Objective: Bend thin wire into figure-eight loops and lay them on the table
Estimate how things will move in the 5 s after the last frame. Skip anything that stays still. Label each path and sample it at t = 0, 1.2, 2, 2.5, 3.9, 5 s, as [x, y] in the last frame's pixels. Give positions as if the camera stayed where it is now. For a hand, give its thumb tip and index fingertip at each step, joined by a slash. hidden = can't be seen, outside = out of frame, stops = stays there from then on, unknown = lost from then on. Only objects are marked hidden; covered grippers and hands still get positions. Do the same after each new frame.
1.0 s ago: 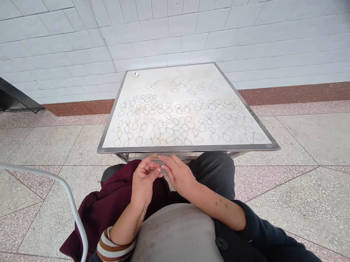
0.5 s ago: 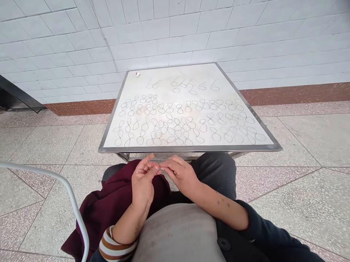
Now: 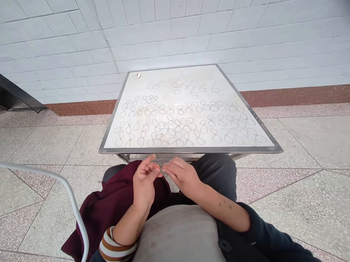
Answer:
right hand: [167, 168]/[162, 171] [168, 167]/[164, 159] [166, 163]/[164, 166] [166, 164]/[162, 162] [167, 168]/[163, 169] [169, 166]/[160, 161]

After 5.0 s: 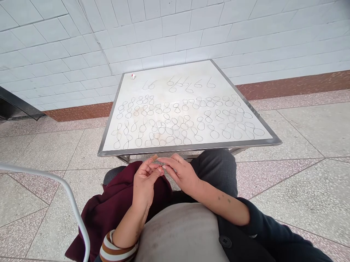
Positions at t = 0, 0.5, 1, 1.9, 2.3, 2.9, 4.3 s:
thin gray wire: [161, 166] [161, 165] [162, 169] [163, 169] [160, 170] [160, 165] [158, 158]
left hand: [161, 168]/[156, 157] [160, 167]/[152, 158] [160, 167]/[152, 156] [161, 166]/[155, 156] [158, 165]/[151, 155] [161, 167]/[155, 155] [144, 160]/[150, 156]
right hand: [166, 166]/[158, 162] [165, 166]/[159, 162] [165, 167]/[162, 170] [165, 166]/[164, 170] [162, 168]/[163, 172] [162, 162]/[161, 162] [164, 156]/[164, 156]

